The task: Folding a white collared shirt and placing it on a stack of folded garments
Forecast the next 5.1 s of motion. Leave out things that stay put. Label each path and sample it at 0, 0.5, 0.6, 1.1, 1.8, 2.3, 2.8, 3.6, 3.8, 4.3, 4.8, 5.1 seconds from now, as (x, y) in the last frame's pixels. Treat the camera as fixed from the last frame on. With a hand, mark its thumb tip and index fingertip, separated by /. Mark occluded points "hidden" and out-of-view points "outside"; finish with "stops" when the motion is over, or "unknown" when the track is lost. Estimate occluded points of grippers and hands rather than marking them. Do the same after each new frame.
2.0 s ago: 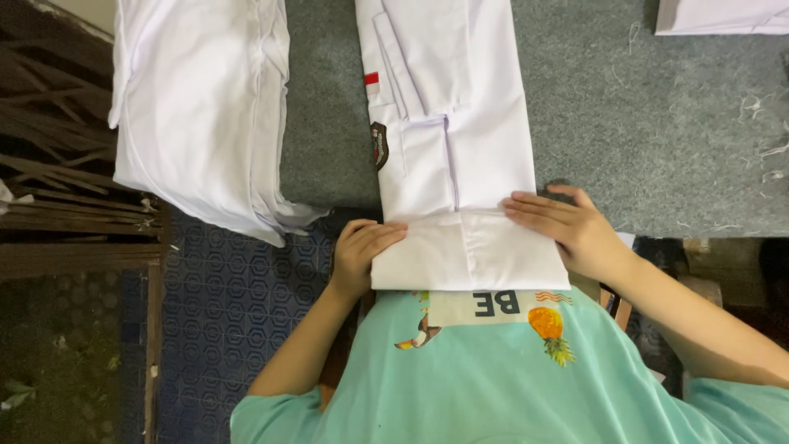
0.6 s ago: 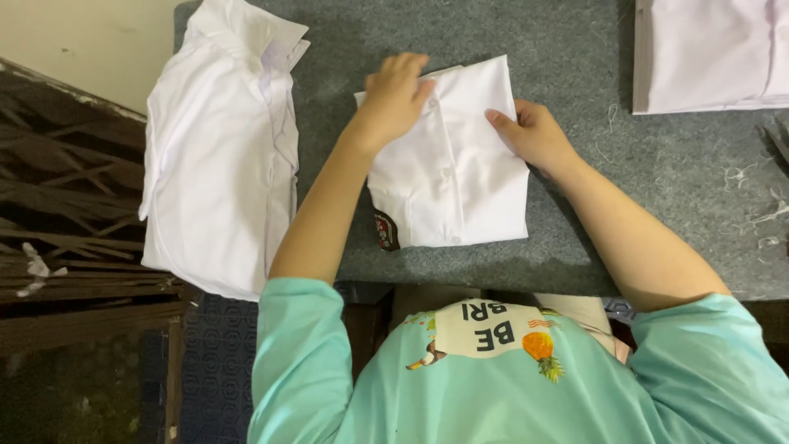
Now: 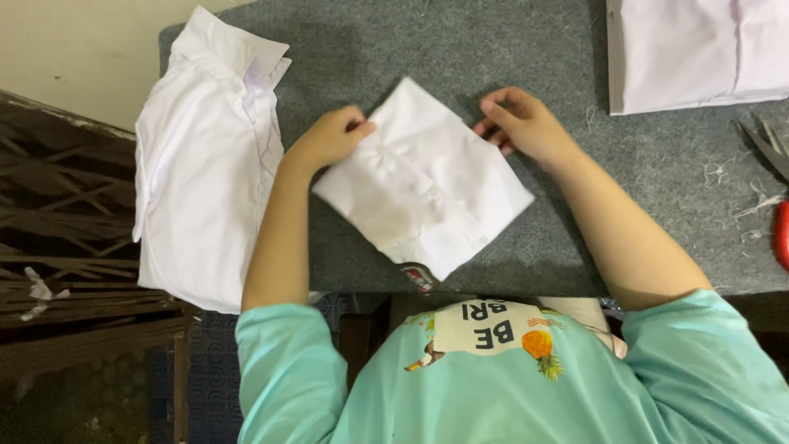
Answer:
white collared shirt with red flag patch: (423, 183) (415, 194) (420, 195) stops
left hand: (371, 129)/(363, 133) (334, 179)/(329, 174) (335, 192)/(328, 183) (364, 223)/(332, 197) (400, 214)/(358, 183) (430, 206)/(394, 173) (405, 216)/(364, 188) (326, 208)/(326, 215) (327, 209)/(327, 217) (372, 205)/(350, 182) (375, 207)/(345, 183) (400, 204)/(364, 180)
right hand: (485, 106)/(484, 107) (478, 126)/(478, 121) (490, 114)/(487, 98) (504, 256)/(508, 190) (550, 231)/(536, 188) (439, 204)/(456, 148) (431, 156)/(452, 114) (389, 296)/(366, 283) (389, 302)/(367, 282) (404, 240)/(406, 187) (517, 212)/(512, 190) (529, 234)/(522, 205)

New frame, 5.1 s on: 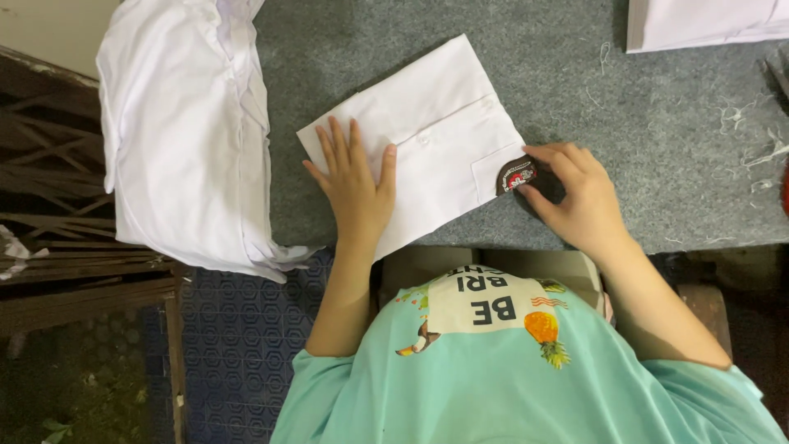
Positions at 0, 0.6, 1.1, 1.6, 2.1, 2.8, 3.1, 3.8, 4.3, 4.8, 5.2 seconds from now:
white collared shirt with red flag patch: (414, 148) (415, 144) (412, 143) (410, 142) (406, 147) (405, 156) (446, 142) (478, 113) stops
left hand: (393, 152)/(353, 125) (397, 155)/(354, 126) (396, 154)/(352, 124) (367, 163)/(351, 139) (344, 175)/(308, 152) (323, 182)/(266, 147) (295, 188)/(278, 140) (416, 197)/(403, 179) (413, 207)/(411, 199) (413, 205)/(410, 200) (400, 92)/(397, 82)
right hand: (529, 186)/(524, 153) (539, 180)/(538, 165) (486, 188)/(507, 126) (472, 126)/(491, 61) (422, 108)/(437, 49) (388, 225)/(360, 200) (488, 151)/(502, 95) (564, 169)/(568, 159) (567, 194)/(578, 173) (563, 196)/(575, 171) (584, 67)/(577, 60)

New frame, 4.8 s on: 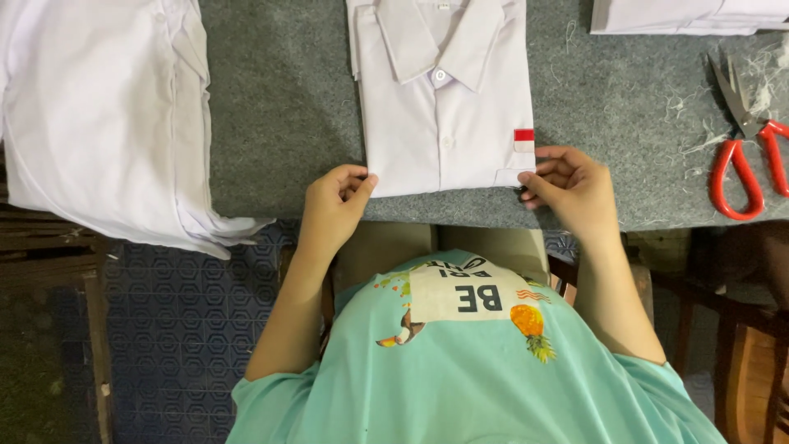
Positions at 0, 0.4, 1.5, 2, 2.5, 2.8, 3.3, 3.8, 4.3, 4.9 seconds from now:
left hand: (373, 180)/(370, 175) (364, 54)/(361, 43) (365, 8)/(370, 2) (362, 3)/outside (369, 37)/(369, 60) (366, 48)/(372, 48) outside (525, 6)/(497, 11) (528, 20)/(496, 10) (531, 15)/(498, 15)
right hand: (523, 178)/(535, 154) (552, 45)/(545, 38) outside outside (519, 1)/(523, 43) (518, 16)/(523, 33) (516, 10)/(532, 23) (484, 194)/(513, 186) (477, 198)/(498, 194) (476, 196)/(498, 193)

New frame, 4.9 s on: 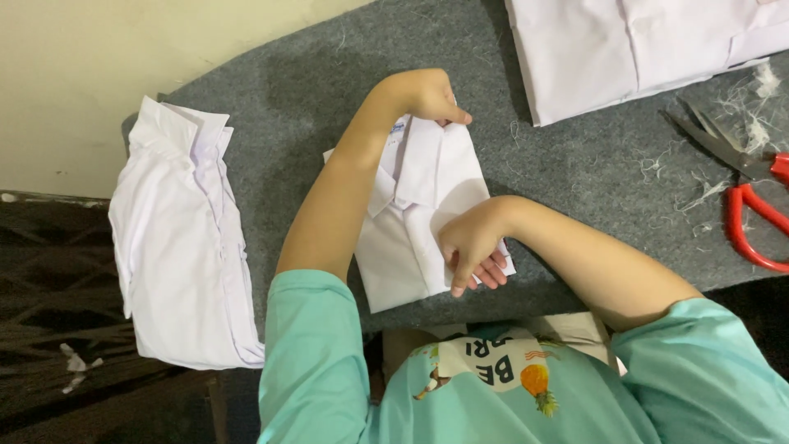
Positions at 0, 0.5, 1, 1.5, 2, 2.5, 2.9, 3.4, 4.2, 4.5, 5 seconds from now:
white collared shirt with red flag patch: (419, 205) (420, 204) (420, 206) (420, 207) (420, 204) (419, 198) (423, 204) (424, 204) (412, 207) (397, 214) (401, 210)
left hand: (470, 122)/(443, 129) (473, 123)/(433, 122) (466, 131)/(445, 127) (460, 130)/(458, 114) (464, 115)/(457, 105) (340, 158)/(327, 166) (339, 170)/(339, 178) (338, 175)/(335, 169) (331, 187)/(312, 173) (446, 191)/(431, 157) (471, 178)/(442, 135)
right hand: (456, 295)/(480, 286) (452, 293)/(480, 285) (451, 291)/(480, 286) (451, 291)/(479, 287) (447, 286)/(480, 283) (454, 120)/(471, 132) (460, 124)/(478, 134) (460, 115)/(466, 119) (450, 117)/(459, 123) (470, 181)/(496, 202) (500, 268)/(500, 267)

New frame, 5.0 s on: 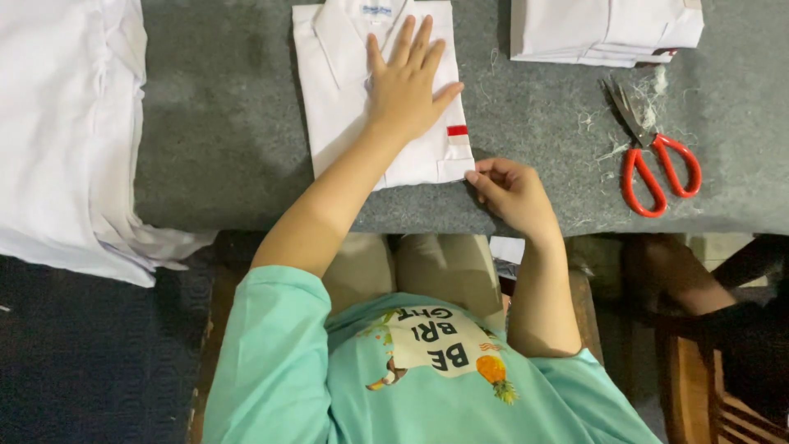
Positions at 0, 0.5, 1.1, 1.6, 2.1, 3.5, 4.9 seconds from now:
white collared shirt with red flag patch: (383, 96) (384, 96) (384, 98) (385, 92) (383, 98) (390, 92) (400, 105)
left hand: (465, 82)/(443, 35) (460, 76)/(441, 35) (456, 71)/(440, 33) (453, 69)/(440, 39) (452, 66)/(440, 39) (337, 175)/(322, 188) (324, 31)/(316, 24)
right hand: (471, 175)/(468, 177) (471, 163)/(483, 187) (463, 173)/(476, 183) (483, 183)/(490, 182) (423, 216)/(456, 167) (474, 157)/(487, 166) (455, 27)/(455, 23)

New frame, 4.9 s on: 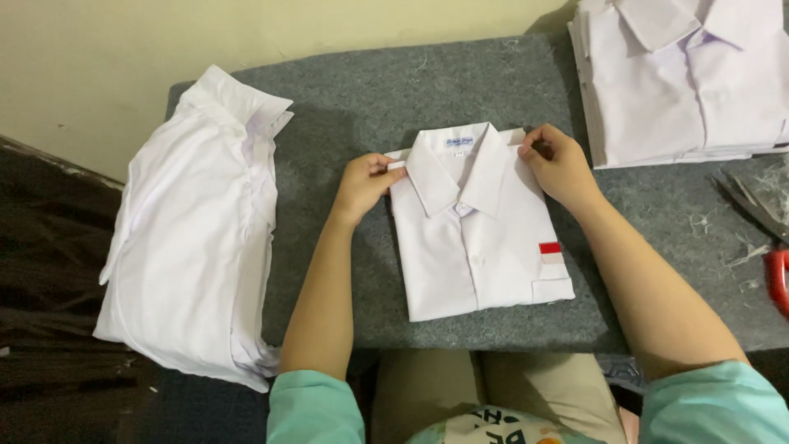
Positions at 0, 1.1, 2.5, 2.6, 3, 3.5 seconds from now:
left hand: (406, 171)/(398, 164) (403, 183)/(394, 187) (548, 358)/(580, 289) (548, 359)/(581, 293) (554, 331)/(574, 298) (450, 186)/(420, 150)
right hand: (525, 150)/(524, 147) (531, 150)/(533, 162) (528, 150)/(532, 157) (529, 152)/(532, 158) (525, 138)/(540, 138) (473, 190)/(481, 145)

